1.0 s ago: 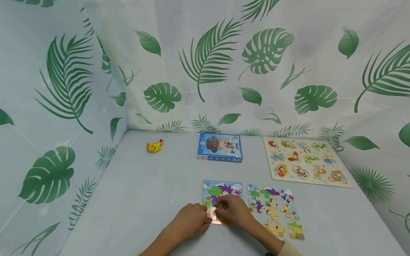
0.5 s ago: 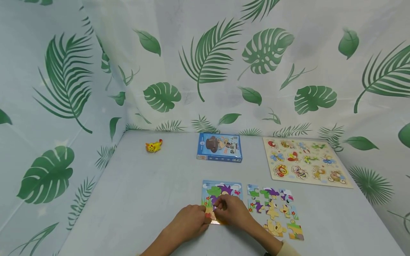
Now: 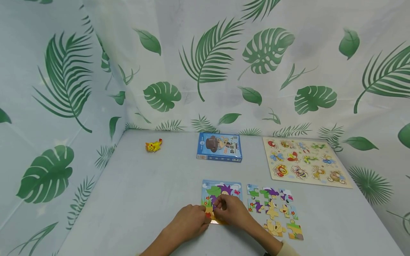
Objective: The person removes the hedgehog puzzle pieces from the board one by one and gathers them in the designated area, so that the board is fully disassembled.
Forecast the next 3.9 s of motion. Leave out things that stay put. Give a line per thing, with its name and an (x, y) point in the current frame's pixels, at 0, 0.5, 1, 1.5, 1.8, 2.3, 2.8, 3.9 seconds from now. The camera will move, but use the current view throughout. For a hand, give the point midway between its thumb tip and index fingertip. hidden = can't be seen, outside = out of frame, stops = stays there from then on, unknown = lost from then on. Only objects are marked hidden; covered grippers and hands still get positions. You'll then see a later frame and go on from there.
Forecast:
orange and green corner puzzle piece with red spot: (211, 212) (210, 211) (215, 206) (243, 209) (254, 217) (257, 223) stops
right hand: (222, 208) (221, 206) (227, 203) (255, 205) (265, 213) (268, 219) stops

